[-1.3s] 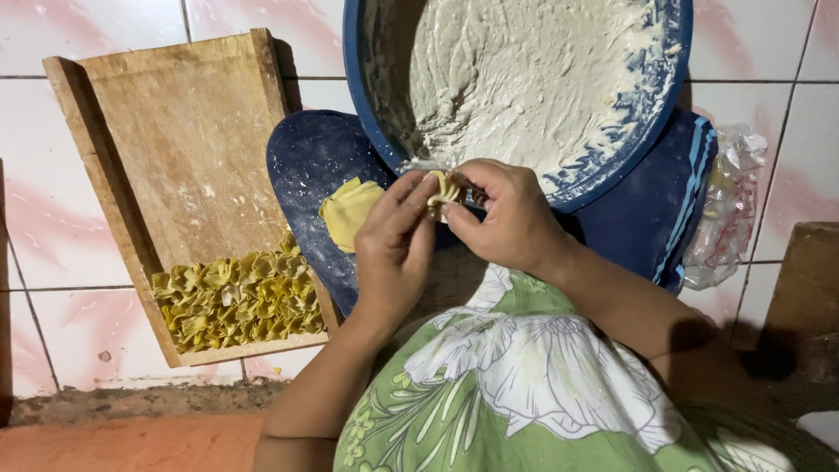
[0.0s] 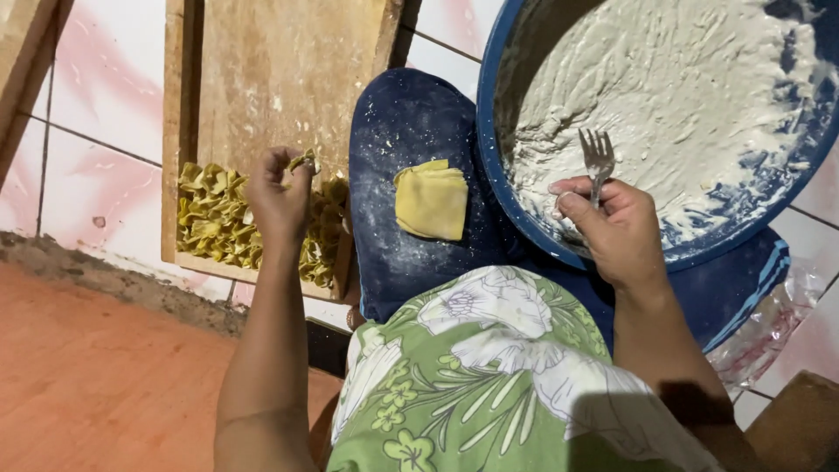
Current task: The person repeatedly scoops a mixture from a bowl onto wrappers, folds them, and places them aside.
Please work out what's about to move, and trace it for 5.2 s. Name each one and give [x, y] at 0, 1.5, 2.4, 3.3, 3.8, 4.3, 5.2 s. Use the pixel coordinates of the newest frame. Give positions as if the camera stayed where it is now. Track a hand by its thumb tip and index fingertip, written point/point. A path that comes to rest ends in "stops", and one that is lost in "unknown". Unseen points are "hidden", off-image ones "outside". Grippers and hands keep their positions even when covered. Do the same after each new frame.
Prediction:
metal fork: [598, 170] [612, 167] [526, 167] [630, 157] [623, 160] [594, 160] [620, 174]
yellow dumpling wrapper: [431, 202] [422, 197] [457, 186] [400, 158] [420, 167] [434, 158] [544, 142]
left hand: [303, 169]/[299, 161] [443, 215]/[442, 216] [454, 173]/[467, 175] [409, 166]/[406, 152] [416, 157]/[422, 175] [435, 154]/[444, 162] [543, 139]/[559, 136]
right hand: [559, 193]/[560, 180] [626, 193]/[620, 183] [512, 181]/[526, 165] [649, 179]/[635, 173] [622, 164]/[617, 170] [604, 168]/[596, 161] [642, 210]/[642, 182]

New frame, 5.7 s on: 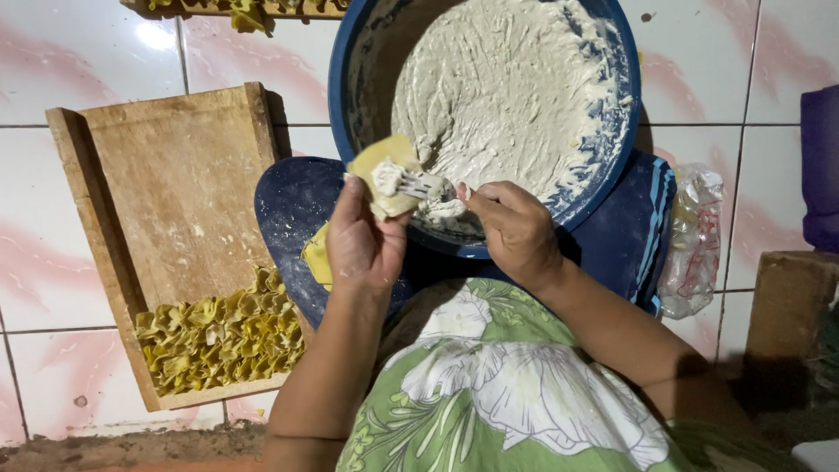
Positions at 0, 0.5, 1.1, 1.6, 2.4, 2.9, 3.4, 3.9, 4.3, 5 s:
metal fork: [443, 190] [465, 163] [445, 171] [435, 192] [464, 202] [461, 187] [469, 185] [469, 193] [489, 195] [474, 216]
yellow dumpling wrapper: [388, 176] [327, 188] [334, 185] [386, 188] [417, 197] [439, 214] [451, 211] [446, 215] [441, 205] [439, 218]
left hand: [351, 181]/[371, 166] [290, 199]/[311, 187] [298, 200]/[317, 194] [350, 192]/[371, 196] [380, 186]/[398, 197] [412, 189]/[446, 192] [432, 187]/[444, 234] [423, 196]/[447, 217] [424, 207]/[440, 190] [443, 212]/[441, 202]
right hand: [473, 199]/[456, 183] [490, 172]/[486, 182] [465, 177]/[455, 171] [456, 203]/[450, 197] [453, 217]/[461, 202] [465, 186]/[470, 187] [468, 187]/[476, 189] [452, 204]/[462, 199] [464, 196]/[474, 193] [450, 215]/[451, 211]

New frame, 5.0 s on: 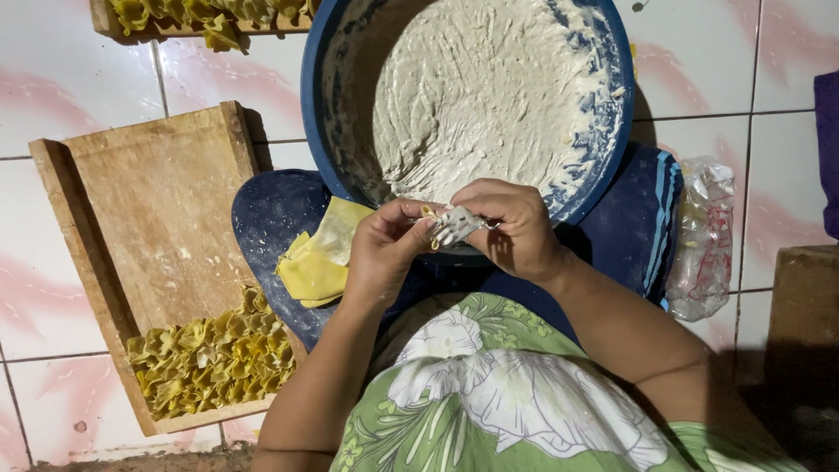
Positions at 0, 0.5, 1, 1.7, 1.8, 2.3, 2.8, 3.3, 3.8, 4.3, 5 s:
metal fork: [465, 223] [465, 218] [463, 226] [478, 179] [477, 180] [449, 180] [442, 178] [441, 199] [441, 192] [442, 193] [481, 165]
yellow dumpling wrapper: [433, 226] [434, 226] [433, 231] [433, 223] [433, 221] [439, 200] [442, 201] [335, 221] [215, 288] [248, 292] hidden
yellow dumpling wrapper: [343, 227] [343, 227] [343, 227] [343, 227] [343, 227] [343, 227] [343, 227] [343, 227] [343, 227] [343, 227] [359, 218]
left hand: [437, 219]/[436, 209] [429, 218]/[433, 207] [427, 221]/[436, 209] [415, 222]/[418, 211] [420, 221]/[421, 209] [422, 219]/[429, 194] [435, 223]/[436, 187] [344, 218]/[319, 216] [213, 288]/[206, 293] [246, 293]/[240, 292] [370, 239]/[365, 240]
right hand: [441, 223]/[443, 218] [447, 205]/[429, 198] [443, 226]/[438, 219] [454, 204]/[454, 205] [449, 205]/[450, 205] [427, 217]/[439, 198] [442, 200]/[445, 205] [447, 209]/[450, 205] [447, 205]/[453, 202] [455, 207]/[459, 205] [498, 176]/[494, 172]

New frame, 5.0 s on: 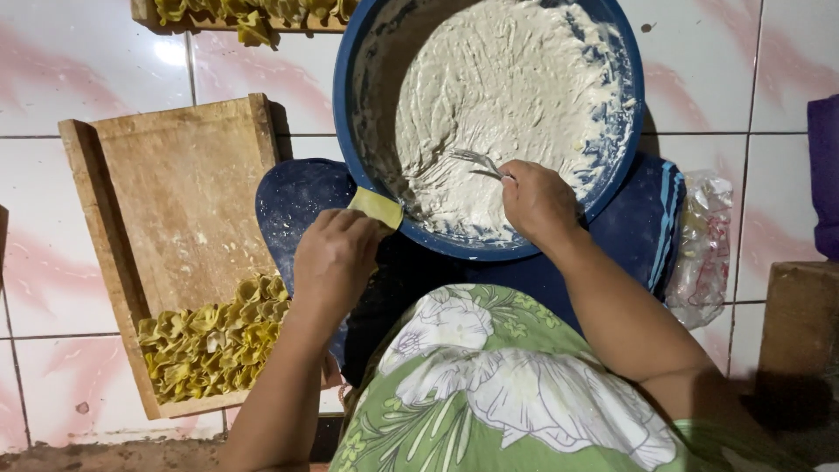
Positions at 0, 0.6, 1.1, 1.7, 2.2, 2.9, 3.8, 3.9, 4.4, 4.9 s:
metal fork: [490, 168] [470, 215] [469, 216] [484, 138] [455, 152] [452, 165] [471, 158] [479, 175] [467, 187] [443, 183]
yellow dumpling wrapper: [374, 210] [364, 207] [369, 206] [355, 191] [349, 194] [390, 173] [346, 172] [343, 179] [353, 185] [387, 184]
left hand: [381, 233]/[376, 233] [319, 196]/[337, 196] [335, 201]/[341, 206] [324, 192]/[334, 178] [319, 191]/[326, 181] [360, 172]/[370, 168] [297, 178]/[322, 162] [296, 174]/[323, 154] [315, 184]/[334, 167] [350, 185]/[374, 173]
right hand: [507, 180]/[503, 175] [486, 229]/[491, 227] [488, 232]/[491, 229] [501, 140]/[497, 146] [470, 155]/[462, 157] [475, 178]/[458, 172] [497, 175]/[491, 170] [503, 185]/[497, 187] [489, 191]/[485, 198] [465, 200]/[459, 191]

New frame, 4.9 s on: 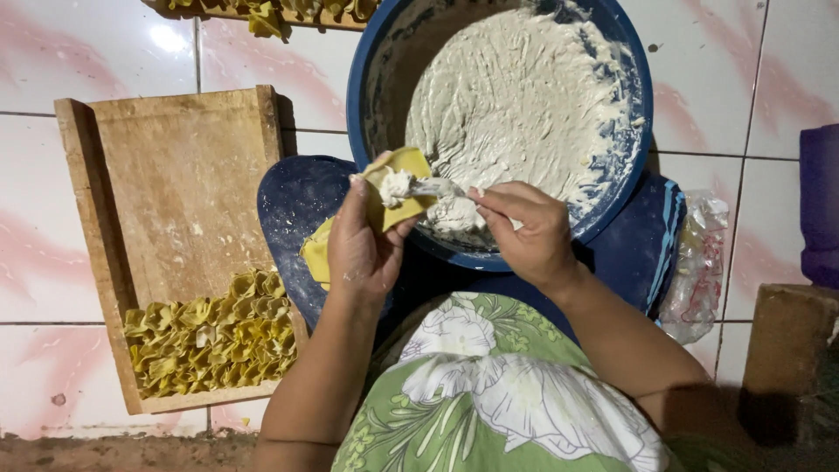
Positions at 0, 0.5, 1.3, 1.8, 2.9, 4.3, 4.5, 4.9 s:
metal fork: [454, 190] [456, 193] [466, 225] [479, 228] [487, 241] [489, 188] [498, 188] [487, 190]
yellow dumpling wrapper: [396, 187] [373, 186] [434, 233] [438, 232] [448, 236] [446, 240] [448, 238] [454, 222]
left hand: [359, 186]/[383, 175] [331, 189]/[356, 176] [428, 197]/[462, 209] [421, 199]/[459, 211] [449, 230]/[447, 213] [437, 237]/[442, 225] [444, 237]/[444, 224] [444, 228]/[442, 210]
right hand: [474, 208]/[469, 199] [483, 204]/[475, 199] [458, 217]/[457, 212] [468, 219]/[463, 217] [456, 231]/[460, 226] [470, 243]/[469, 225] [470, 226]/[465, 216] [454, 242]/[465, 206]

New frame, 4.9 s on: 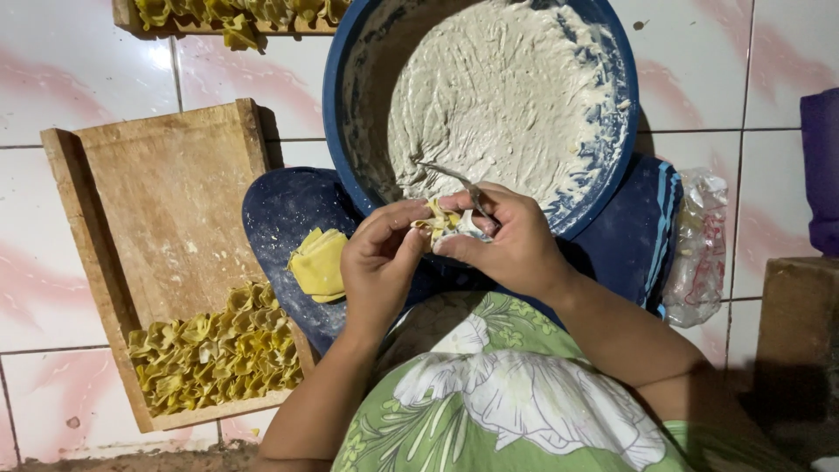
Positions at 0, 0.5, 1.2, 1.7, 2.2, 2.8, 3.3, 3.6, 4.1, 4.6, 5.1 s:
metal fork: [468, 187] [451, 189] [482, 171] [463, 185] [465, 187] [492, 160] [459, 177] [412, 197] [437, 188] [482, 156] [482, 154]
yellow dumpling wrapper: [438, 222] [436, 210] [397, 219] [211, 266] [224, 289] hidden hidden hidden hidden hidden hidden
yellow dumpling wrapper: [320, 265] [320, 265] [320, 265] [320, 265] [320, 265] [332, 257] [328, 260] [388, 248] [412, 248] [356, 221] [349, 220]
left hand: [428, 229]/[425, 211] [431, 232]/[429, 201] [405, 229]/[388, 205] [218, 267]/[207, 264] [223, 293]/[219, 297] [357, 279]/[348, 263] [304, 265]/[311, 265] [367, 235]/[373, 232] [415, 264]/[415, 235] [337, 233]/[343, 230] [319, 228]/[339, 241]
right hand: [439, 242]/[448, 205] [451, 206]/[449, 202] [463, 205]/[455, 188] [454, 206]/[443, 197] [457, 207]/[448, 199] [480, 190]/[474, 170] [447, 206]/[437, 185] [399, 254]/[395, 209] [426, 228]/[427, 213] [504, 158]/[502, 159] [495, 153]/[490, 158]

